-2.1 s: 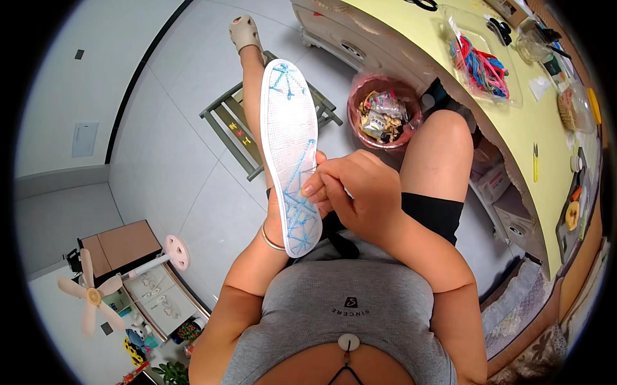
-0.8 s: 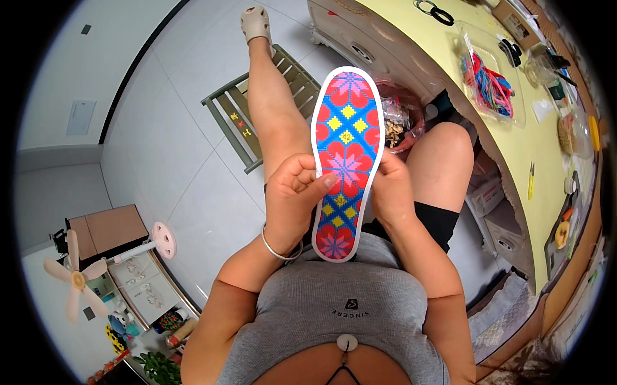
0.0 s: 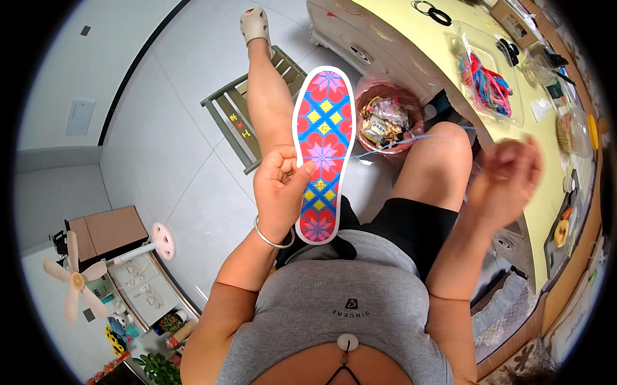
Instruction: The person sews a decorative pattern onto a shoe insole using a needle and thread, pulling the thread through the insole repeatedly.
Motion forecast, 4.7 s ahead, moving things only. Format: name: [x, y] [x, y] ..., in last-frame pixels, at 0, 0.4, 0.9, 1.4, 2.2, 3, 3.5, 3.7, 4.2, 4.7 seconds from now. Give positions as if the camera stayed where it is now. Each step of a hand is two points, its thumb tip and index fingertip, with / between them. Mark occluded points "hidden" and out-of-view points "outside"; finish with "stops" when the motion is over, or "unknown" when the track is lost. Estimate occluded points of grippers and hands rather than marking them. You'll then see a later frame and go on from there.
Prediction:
embroidered shoe insole: [323, 154] [335, 157] [335, 157] [344, 155] [263, 147] [298, 155] [300, 154] [316, 157] [302, 158] [333, 162]
needle with blue thread: [424, 138] [345, 169] [341, 173] [338, 173] [386, 148] [319, 169] [320, 169] [331, 170] [318, 170] [326, 169]
left hand: [311, 164]/[304, 155] [323, 169]/[318, 159] [327, 175]/[319, 166] [329, 181]/[321, 175] [271, 152]/[289, 144] [286, 149]/[327, 161] [293, 152]/[328, 161] [309, 160]/[329, 159] [301, 150]/[325, 163] [318, 166]/[326, 163]
right hand: [522, 147]/[523, 136] [356, 180]/[356, 171] [353, 183]/[349, 173] [344, 182]/[343, 172] [481, 132]/[475, 126] [333, 177]/[334, 182] [334, 181]/[334, 180] [343, 178]/[342, 176] [334, 175]/[327, 171] [345, 174]/[340, 166]

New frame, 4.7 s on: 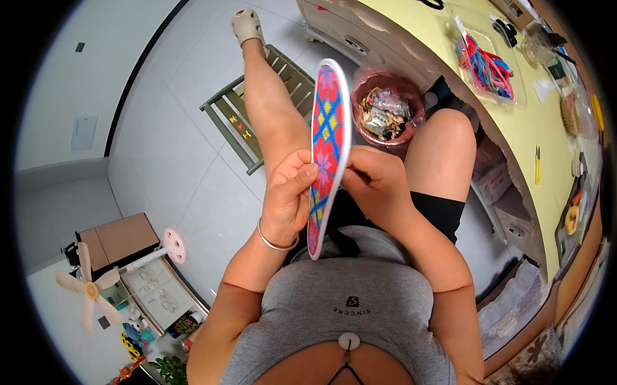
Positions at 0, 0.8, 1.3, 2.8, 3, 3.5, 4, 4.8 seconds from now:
embroidered shoe insole: [328, 159] [335, 154] [339, 155] [329, 150] [330, 150] [330, 146] [341, 151] [326, 146]
needle with blue thread: [319, 167] [332, 166] [342, 156] [335, 164] [335, 165] [336, 167] [387, 153] [439, 140]
left hand: [313, 164]/[321, 160] [329, 173]/[320, 160] [329, 170]/[322, 154] [321, 171]/[309, 150] [322, 171]/[309, 150] [326, 171]/[314, 155] [326, 172]/[317, 147] [311, 161]/[302, 140]
right hand: [341, 170]/[335, 162] [349, 171]/[347, 167] [361, 163]/[358, 154] [349, 175]/[348, 168] [349, 176]/[347, 170] [341, 174]/[342, 165] [365, 148]/[360, 147] [523, 126]/[522, 127]

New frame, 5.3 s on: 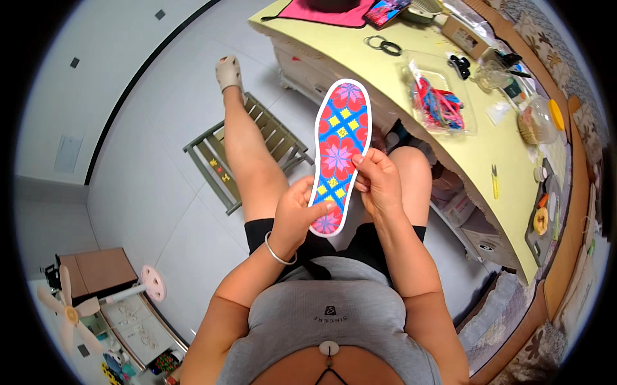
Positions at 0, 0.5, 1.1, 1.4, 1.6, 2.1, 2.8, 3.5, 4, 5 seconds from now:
embroidered shoe insole: [338, 157] [364, 125] [381, 104] [387, 104] [392, 103] [397, 107] [394, 113] [373, 116] [371, 119] [341, 121]
left hand: [332, 201]/[329, 182] [342, 200]/[330, 163] outside/[427, 353] [402, 368]/[462, 336] [422, 358]/[470, 329] [433, 354]/[469, 327] [384, 136]/[380, 121] [372, 127]/[373, 120] [369, 127]/[370, 121] [336, 111]/[354, 131]
right hand: [357, 156]/[363, 164] [382, 120]/[387, 126] [399, 106]/[401, 113] [405, 107]/[408, 113] [409, 108]/[411, 114] [416, 111]/[418, 119] [412, 116]/[413, 123] [392, 117]/[389, 113] [377, 127]/[375, 114] [378, 144]/[376, 133]

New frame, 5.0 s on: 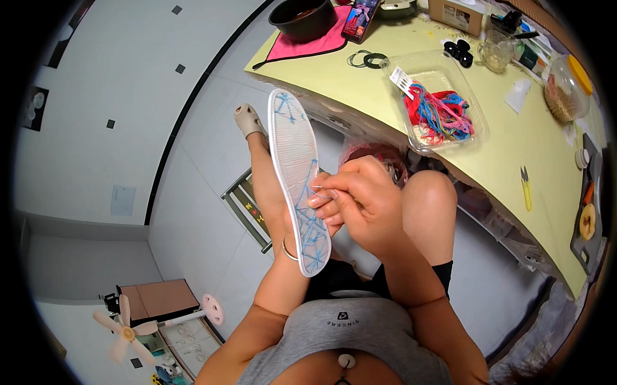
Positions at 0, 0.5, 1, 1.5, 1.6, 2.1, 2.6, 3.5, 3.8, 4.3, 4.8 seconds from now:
embroidered shoe insole: [297, 181] [297, 185] [298, 186] [297, 186] [299, 186] [331, 184] [329, 188] [308, 196] [276, 200] [281, 211] [282, 213]
needle with blue thread: [314, 187] [309, 192] [311, 191] [313, 191] [315, 191] hidden hidden [299, 222] [362, 194] [320, 221] [291, 230]
left hand: [292, 171]/[311, 187] [244, 130]/[304, 165] [247, 134]/[306, 170] [267, 158]/[307, 181] [283, 172]/[310, 190] [320, 194]/[329, 185] [320, 200]/[326, 188] [304, 215]/[302, 208] [277, 213]/[275, 207] [279, 228]/[275, 219] [282, 235]/[274, 223]
right hand: [339, 195]/[328, 187] [332, 192]/[323, 190] [330, 193]/[326, 192] [330, 196]/[326, 193] [332, 195]/[327, 192] [338, 188]/[332, 171] [334, 183]/[329, 160] [311, 224]/[308, 218] [480, 185]/[477, 190] [346, 218]/[341, 213] [301, 234]/[298, 232]

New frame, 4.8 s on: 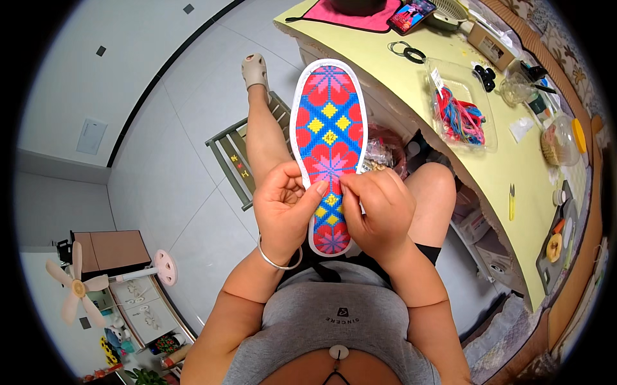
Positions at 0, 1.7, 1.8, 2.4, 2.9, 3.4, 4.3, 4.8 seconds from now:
embroidered shoe insole: [330, 159] [314, 169] [316, 171] [281, 178] [284, 178] [336, 182] [326, 176] [298, 169]
needle with blue thread: [338, 178] [422, 170] [421, 171] [303, 190] [307, 190] [327, 187] [358, 182] [426, 175]
left hand: [323, 183]/[317, 168] [296, 184]/[290, 166] [298, 183]/[292, 166] [277, 169]/[321, 166] [281, 169]/[328, 167] [319, 192]/[323, 177] [319, 193]/[314, 176] [297, 185]/[289, 167]
right hand: [347, 185]/[348, 180] [508, 162]/[507, 162] [506, 161]/[505, 159] [324, 198]/[324, 193] [326, 195]/[324, 190] [337, 193]/[334, 183] [367, 180]/[370, 170] [537, 190]/[538, 188]

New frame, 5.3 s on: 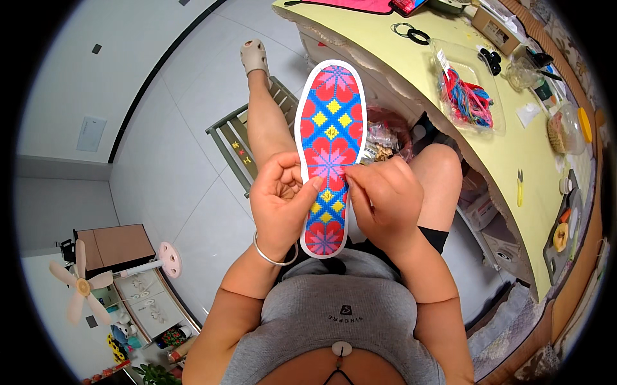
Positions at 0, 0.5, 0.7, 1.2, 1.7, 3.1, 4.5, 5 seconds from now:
embroidered shoe insole: [330, 159] [328, 159] [330, 158] [335, 154] [343, 154] [278, 162] [349, 169] [352, 173]
needle with blue thread: [342, 170] [336, 171] [335, 171] [330, 172] [367, 187] [307, 177] hidden hidden
left hand: [319, 178]/[308, 156] [319, 179]/[307, 157] [321, 180]/[308, 158] [323, 181]/[313, 165] [323, 173]/[318, 150] [277, 160]/[316, 154] [330, 185]/[329, 166] [334, 186]/[332, 169]
right hand: [356, 180]/[353, 171] [348, 182]/[345, 172] [348, 184]/[345, 174] [340, 180]/[341, 172] [377, 154]/[372, 149] [324, 181]/[323, 181] [348, 171]/[347, 147] [347, 177]/[347, 152]

